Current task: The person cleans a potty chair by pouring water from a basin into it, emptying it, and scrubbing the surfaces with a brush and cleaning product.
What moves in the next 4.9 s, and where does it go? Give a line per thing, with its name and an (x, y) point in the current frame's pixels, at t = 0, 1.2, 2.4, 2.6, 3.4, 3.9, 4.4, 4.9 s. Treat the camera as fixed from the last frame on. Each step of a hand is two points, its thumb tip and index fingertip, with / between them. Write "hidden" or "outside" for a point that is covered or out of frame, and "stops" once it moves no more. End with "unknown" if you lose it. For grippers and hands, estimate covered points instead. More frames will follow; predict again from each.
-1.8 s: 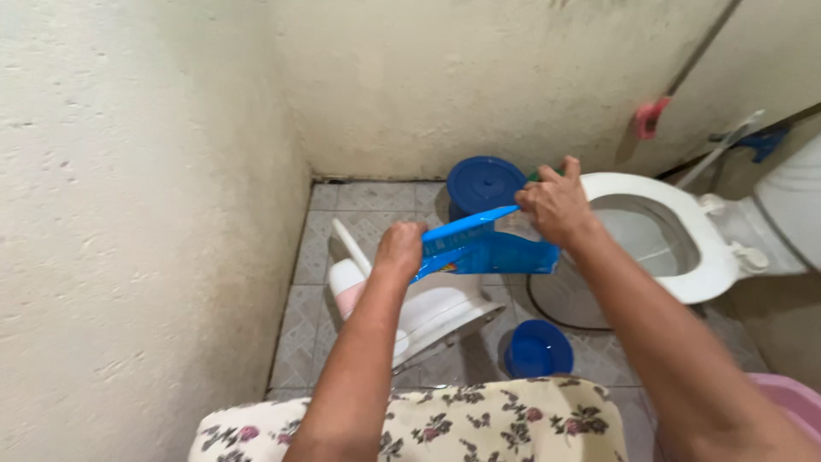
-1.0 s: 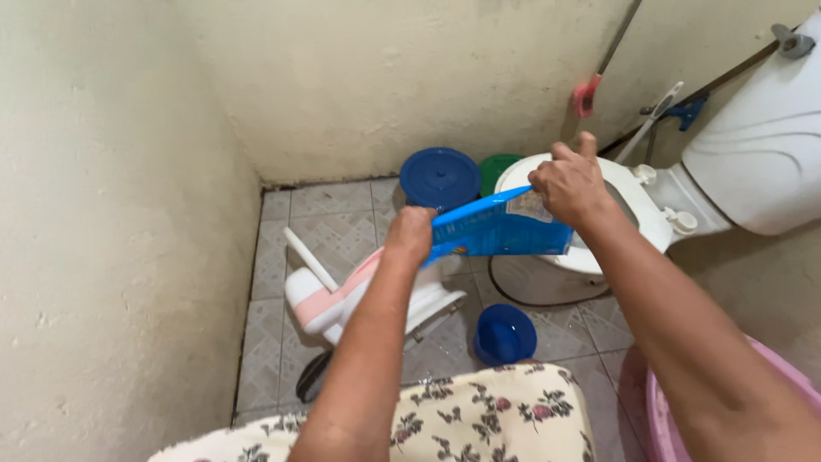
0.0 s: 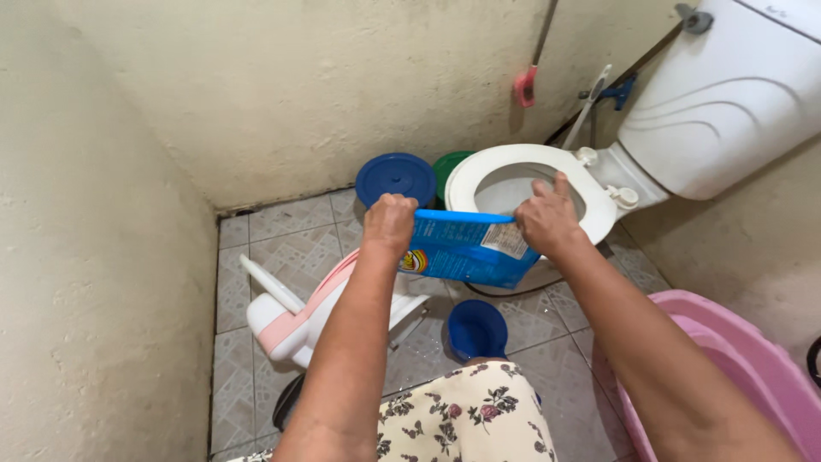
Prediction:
blue detergent pouch: (468, 246) (593, 321) (559, 316) (553, 328) (613, 375) outside outside outside
white and pink potty chair: (327, 314) (327, 314) (337, 312) (344, 335) stops
left hand: (406, 212)/(411, 213) (454, 271)/(472, 250) (414, 310)/(418, 276) (508, 315)/(525, 269) (670, 368)/(663, 365) outside outside outside
right hand: (525, 220)/(527, 228) (620, 289)/(617, 288) (599, 313)/(584, 301) (589, 307)/(576, 295) (674, 384)/(674, 387) outside outside outside

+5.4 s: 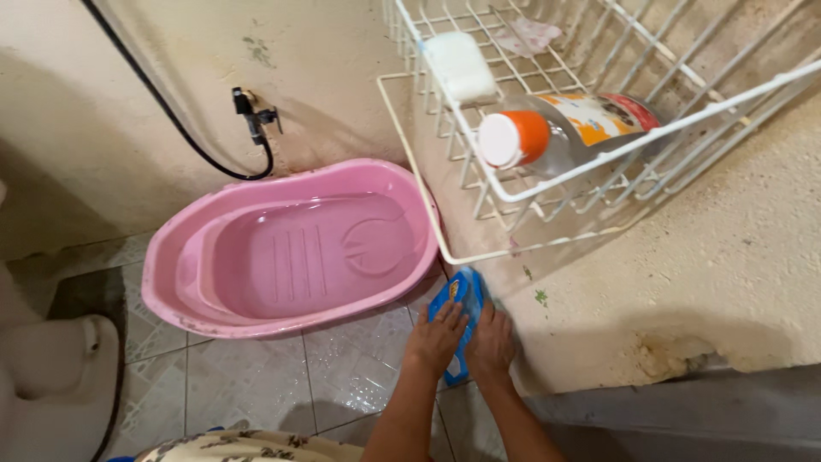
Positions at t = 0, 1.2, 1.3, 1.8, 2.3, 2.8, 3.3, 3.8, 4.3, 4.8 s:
left hand: (451, 337)/(466, 313) outside outside outside outside outside outside outside outside outside
right hand: (476, 329)/(486, 301) (63, 449)/(46, 428) outside outside outside outside outside outside outside outside

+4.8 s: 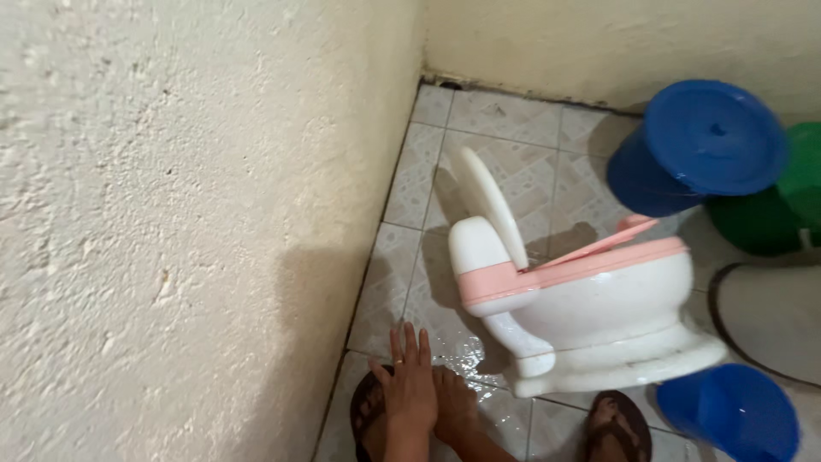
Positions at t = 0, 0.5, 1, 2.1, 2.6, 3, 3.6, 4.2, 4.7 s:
white and pink potty chair: (580, 308) (580, 308) (580, 308) (593, 310) (576, 311) (583, 318) (601, 323) (567, 310) (562, 308)
dark gray scrub brush: (448, 350) (438, 328) (635, 406) (663, 284) (627, 301) (663, 294) (651, 252) (632, 291) (598, 293)
left hand: (423, 374)/(420, 332) (419, 375)/(426, 321) (604, 353)/(606, 343) (574, 326)/(593, 267) (560, 299)/(583, 266) (563, 300)/(585, 266) (552, 310)/(579, 267) (528, 292)/(582, 263) (538, 278)/(553, 261)
right hand: (431, 414)/(437, 377) (451, 361)/(457, 323) (644, 353)/(640, 328) (679, 304)/(681, 279) (634, 315)/(616, 300) (649, 305)/(639, 306) (648, 271)/(652, 246) (648, 301)/(621, 287) (580, 315)/(573, 303)

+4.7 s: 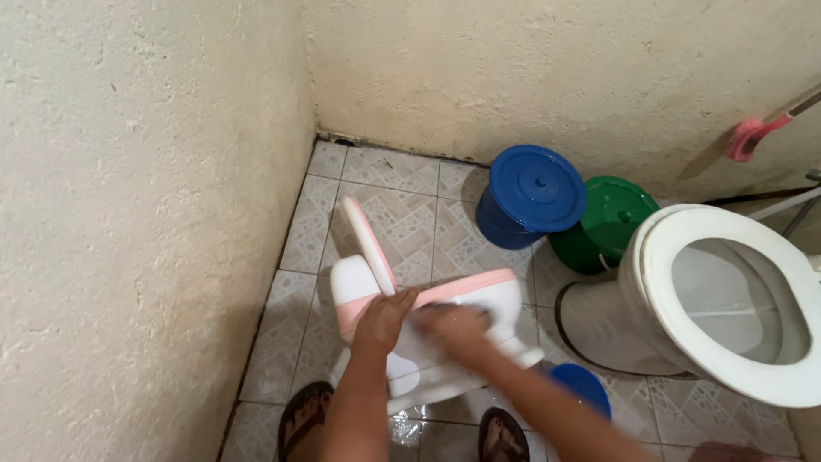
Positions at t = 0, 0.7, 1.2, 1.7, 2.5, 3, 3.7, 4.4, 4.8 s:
dark gray scrub brush: (452, 316) (456, 324) (462, 336) (466, 300) (459, 313) (490, 324) (465, 345) (484, 279) (485, 287)
left hand: (402, 307)/(415, 292) (386, 319)/(403, 301) (409, 308)/(411, 310) (397, 318)/(410, 304) (409, 310)/(412, 304) (445, 338)/(447, 280) (429, 312)/(458, 282) (426, 327)/(452, 275) (429, 336)/(445, 278)
right hand: (438, 335)/(434, 326) (443, 343)/(433, 332) (439, 361)/(435, 345) (456, 322)/(443, 312) (443, 334)/(427, 323) (502, 343)/(482, 319) (456, 363)/(444, 354) (490, 286)/(495, 279) (491, 303)/(483, 281)

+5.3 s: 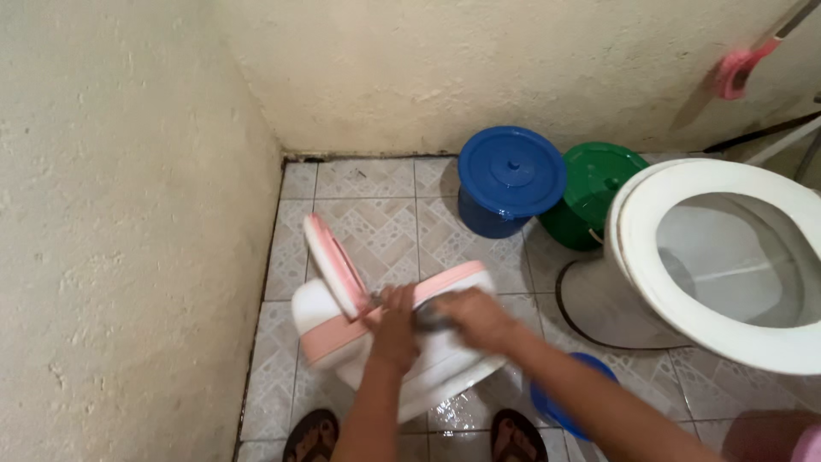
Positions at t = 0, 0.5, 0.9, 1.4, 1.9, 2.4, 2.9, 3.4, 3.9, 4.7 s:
white and pink potty chair: (398, 334) (400, 339) (403, 333) (423, 328) (423, 321) (425, 324) (428, 320) (425, 323) (420, 319) (414, 319)
dark gray scrub brush: (435, 314) (462, 294) (494, 336) (476, 339) (465, 347) (456, 362) (454, 373) (456, 352) (432, 362) (462, 335)
left hand: (409, 340)/(413, 282) (414, 357)/(402, 289) (405, 352)/(406, 286) (406, 326)/(414, 297) (394, 342)/(402, 295) (394, 342)/(404, 294) (401, 339)/(411, 295) (399, 348)/(411, 290) (383, 333)/(411, 292) (377, 347)/(411, 291)
right hand: (464, 326)/(441, 308) (478, 312)/(459, 283) (498, 342)/(482, 332) (447, 368)/(436, 353) (459, 365)/(450, 357) (448, 389)/(450, 383) (443, 411)/(443, 398) (450, 384)/(449, 382) (418, 396)/(410, 389) (452, 357)/(453, 345)

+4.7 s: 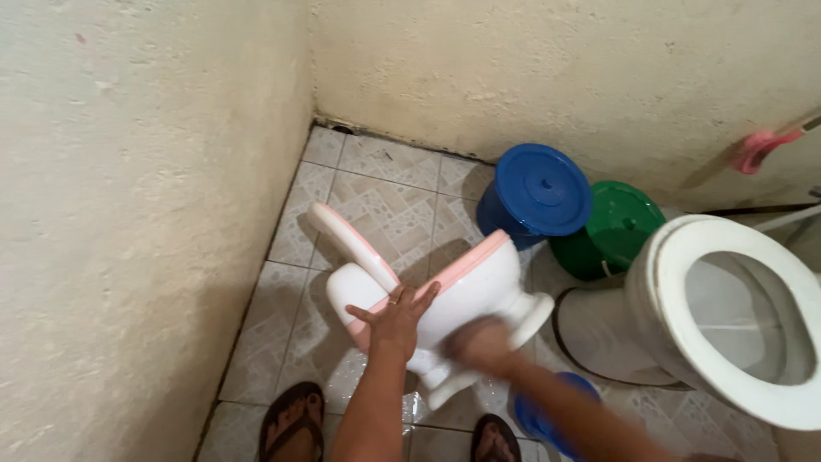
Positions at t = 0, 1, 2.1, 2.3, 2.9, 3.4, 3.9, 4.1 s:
dark gray scrub brush: (470, 338) (532, 341) (498, 335) (472, 349) (530, 319) (533, 324) (495, 324) (447, 357)
left hand: (392, 332)/(436, 283) (393, 318)/(436, 290) (400, 317)/(442, 286) (397, 311)/(439, 281) (454, 307)/(500, 294) (454, 304)/(494, 296) (434, 312)/(487, 286) (439, 299)/(477, 282)
right hand: (456, 356)/(459, 345) (530, 350)/(531, 338) (494, 347)/(489, 341) (471, 365)/(460, 345) (532, 325)/(532, 318) (526, 326)/(517, 315) (503, 344)/(489, 322) (439, 376)/(433, 370)

